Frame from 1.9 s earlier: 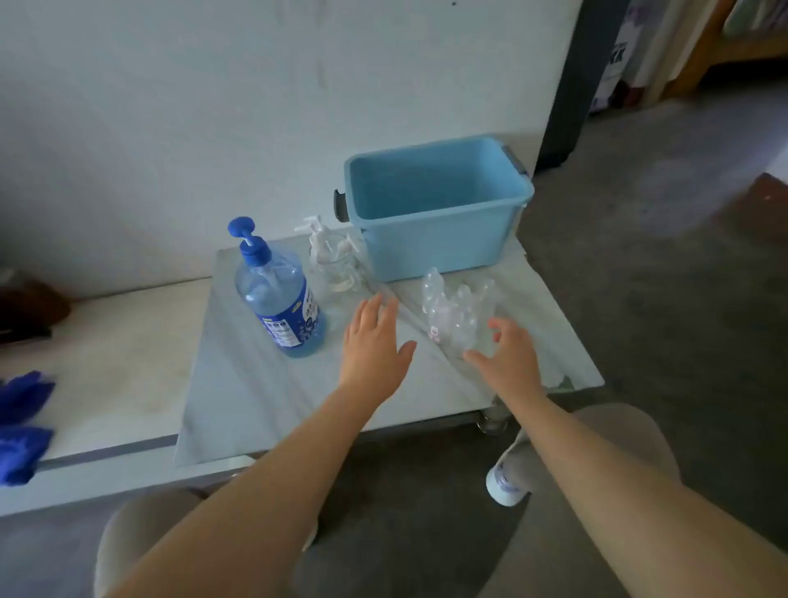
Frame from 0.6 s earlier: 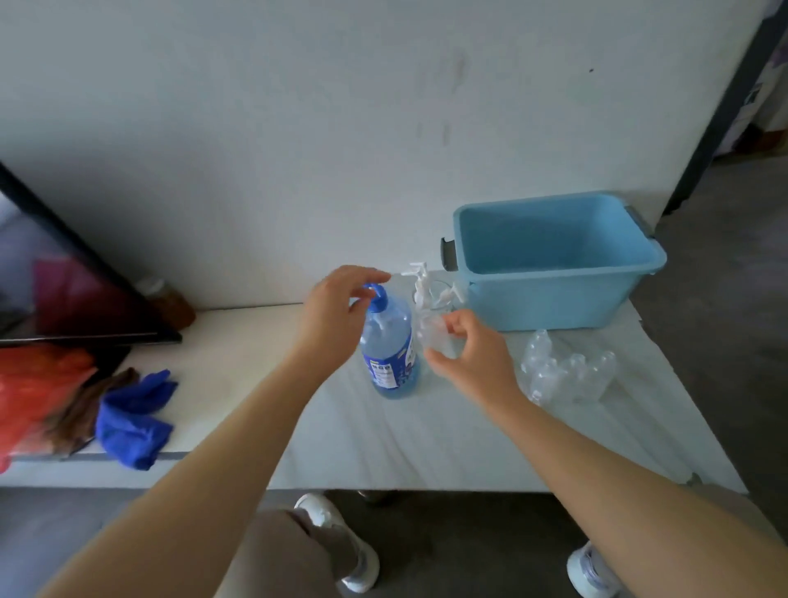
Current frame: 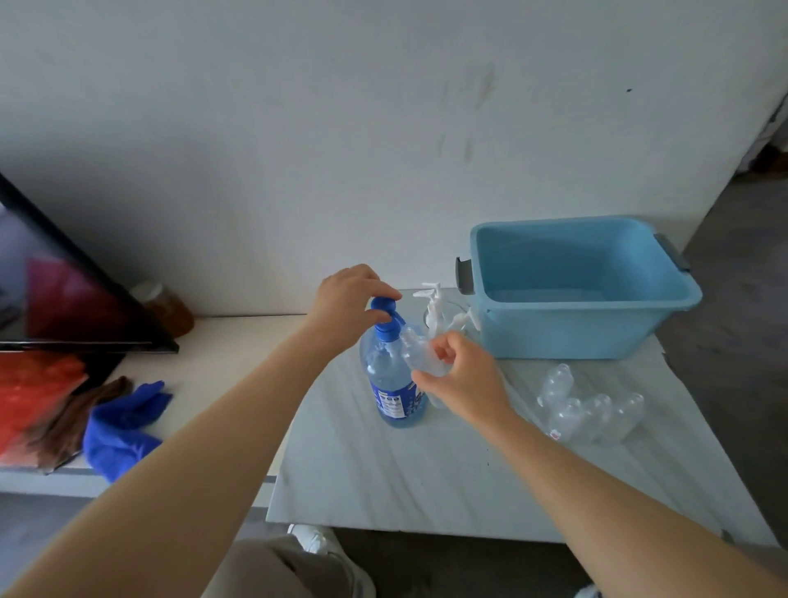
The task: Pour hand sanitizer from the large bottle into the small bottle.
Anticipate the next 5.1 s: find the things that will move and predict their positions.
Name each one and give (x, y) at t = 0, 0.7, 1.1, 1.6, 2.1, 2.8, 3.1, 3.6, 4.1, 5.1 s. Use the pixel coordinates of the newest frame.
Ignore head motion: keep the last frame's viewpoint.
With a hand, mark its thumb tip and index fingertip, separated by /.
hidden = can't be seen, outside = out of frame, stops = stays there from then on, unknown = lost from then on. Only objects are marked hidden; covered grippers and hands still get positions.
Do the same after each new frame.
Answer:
small clear plastic bottle: (422, 356) (422, 342) (427, 338) (430, 337) (430, 342) (428, 344) (431, 333) (426, 342) (429, 333) (429, 334)
left hand: (386, 308)/(398, 291) (410, 268)/(403, 259) (392, 277)/(393, 290) (392, 269)/(394, 292) (392, 278)/(397, 302) (390, 279)/(396, 302) (390, 263)/(388, 288) (389, 274)/(387, 280) (395, 260)/(391, 280) (395, 256)/(387, 279)
right hand: (415, 372)/(429, 352) (412, 357)/(426, 337) (420, 355)/(430, 332) (422, 350)/(428, 328) (420, 356)/(428, 334) (419, 357)/(428, 334) (420, 346)/(428, 323) (417, 354)/(426, 331) (421, 346)/(428, 321) (418, 346)/(428, 323)

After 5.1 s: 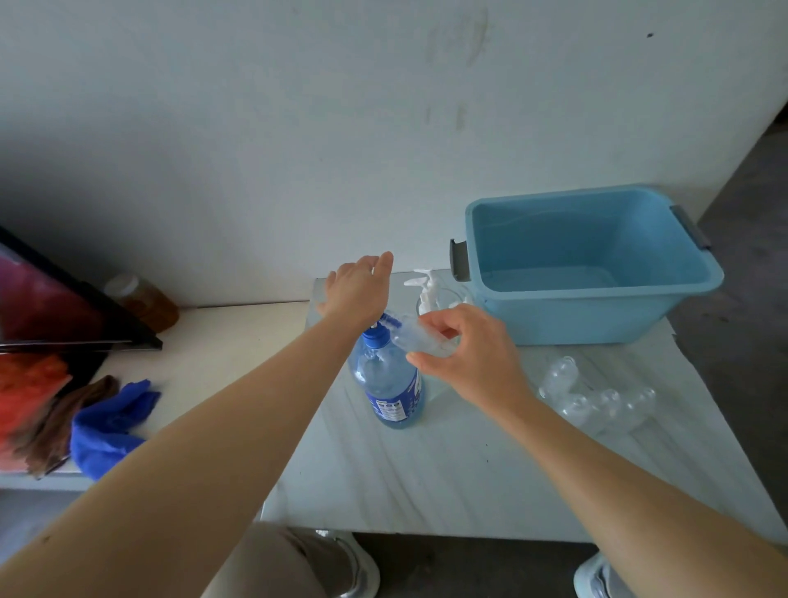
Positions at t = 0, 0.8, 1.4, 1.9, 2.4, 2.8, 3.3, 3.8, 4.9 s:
left hand: (380, 247)/(374, 270) (374, 247)/(377, 271) (378, 262)/(382, 288) (374, 245)/(377, 281) (381, 262)/(386, 288) (377, 245)/(383, 284) (380, 259)/(392, 277) (377, 250)/(387, 277) (366, 248)/(375, 280)

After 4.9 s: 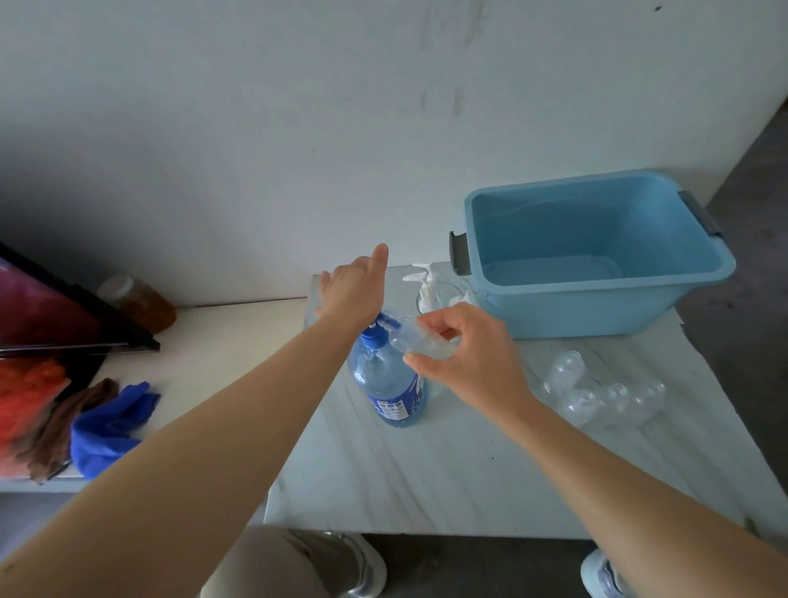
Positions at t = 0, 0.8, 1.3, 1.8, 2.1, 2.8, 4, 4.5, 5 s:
left hand: (362, 244)/(373, 278) (370, 241)/(381, 278) (384, 249)/(371, 254) (387, 249)/(363, 233) (392, 244)/(370, 222) (388, 247)/(368, 230) (385, 240)/(369, 228) (396, 248)/(380, 244) (382, 244)/(372, 234)

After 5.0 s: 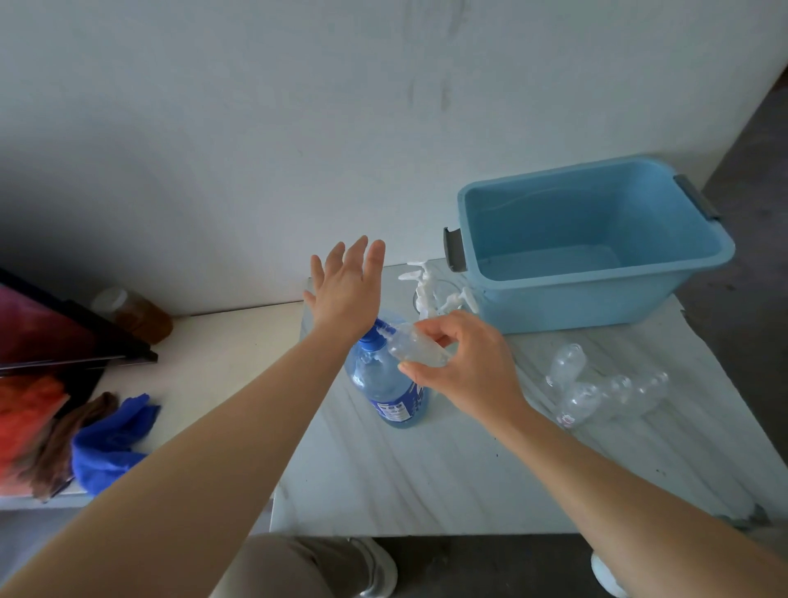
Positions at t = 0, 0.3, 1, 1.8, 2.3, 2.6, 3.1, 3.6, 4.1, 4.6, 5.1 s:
left hand: (374, 245)/(364, 234) (378, 242)/(366, 234) (381, 253)/(371, 245) (380, 254)/(370, 251) (373, 244)/(365, 237) (382, 248)/(367, 237) (380, 252)/(365, 243) stops

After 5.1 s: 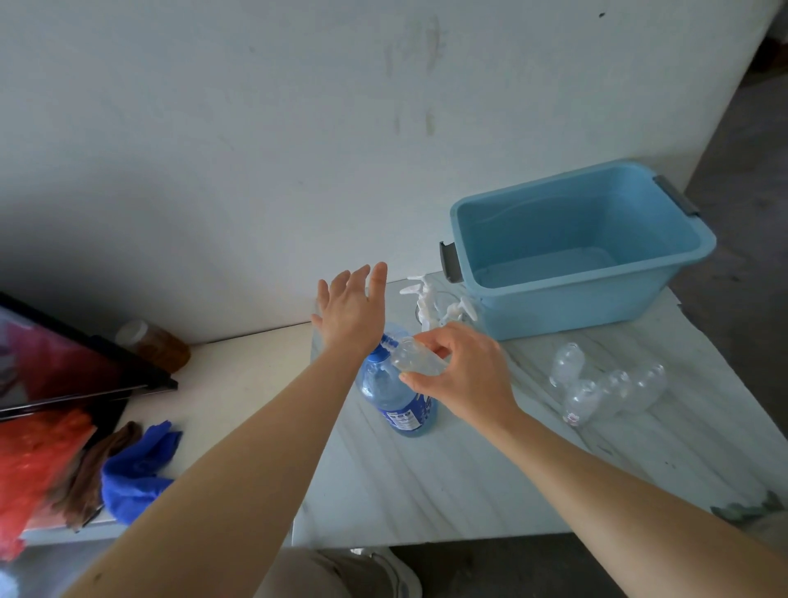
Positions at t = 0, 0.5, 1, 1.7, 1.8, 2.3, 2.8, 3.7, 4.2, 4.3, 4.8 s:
small clear plastic bottle: (416, 359) (417, 364) (482, 351) (734, 392) (725, 392) (716, 390) (709, 393) stops
small clear plastic bottle: (645, 387) (645, 387) (645, 387) (645, 387) (645, 387) (658, 386) (675, 350) (448, 372) (424, 364) stops
left hand: (374, 265)/(366, 265) (354, 254)/(359, 279) (418, 262)/(394, 228) (617, 363)/(607, 335) (652, 371)/(636, 335) (660, 382)/(656, 358) (674, 345)/(670, 289) (384, 289)/(380, 273) (386, 275)/(391, 282) (381, 278)/(389, 284) (378, 287)/(395, 289)
right hand: (397, 367)/(413, 344) (405, 382)/(413, 357) (465, 368)/(482, 326) (713, 403)/(733, 372) (706, 403)/(725, 374) (705, 402)/(722, 370) (686, 387)/(712, 342) (451, 403)/(459, 372) (428, 392)/(435, 362) stops

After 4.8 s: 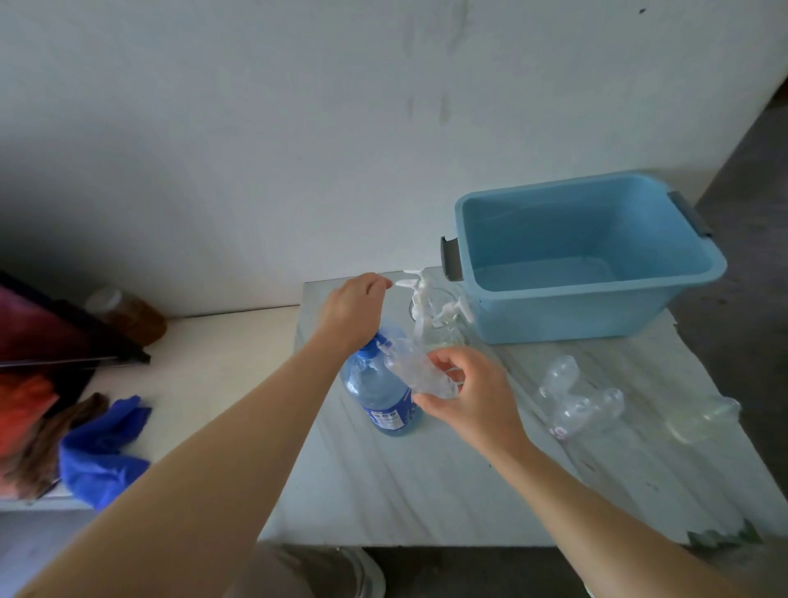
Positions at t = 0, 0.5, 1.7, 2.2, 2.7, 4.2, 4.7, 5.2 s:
left hand: (375, 279)/(391, 283) (377, 272)/(377, 295) (373, 266)/(379, 288) (380, 268)/(373, 280) (377, 255)/(366, 244) (385, 262)/(372, 265) (380, 254)/(365, 244) (384, 265)/(364, 254)

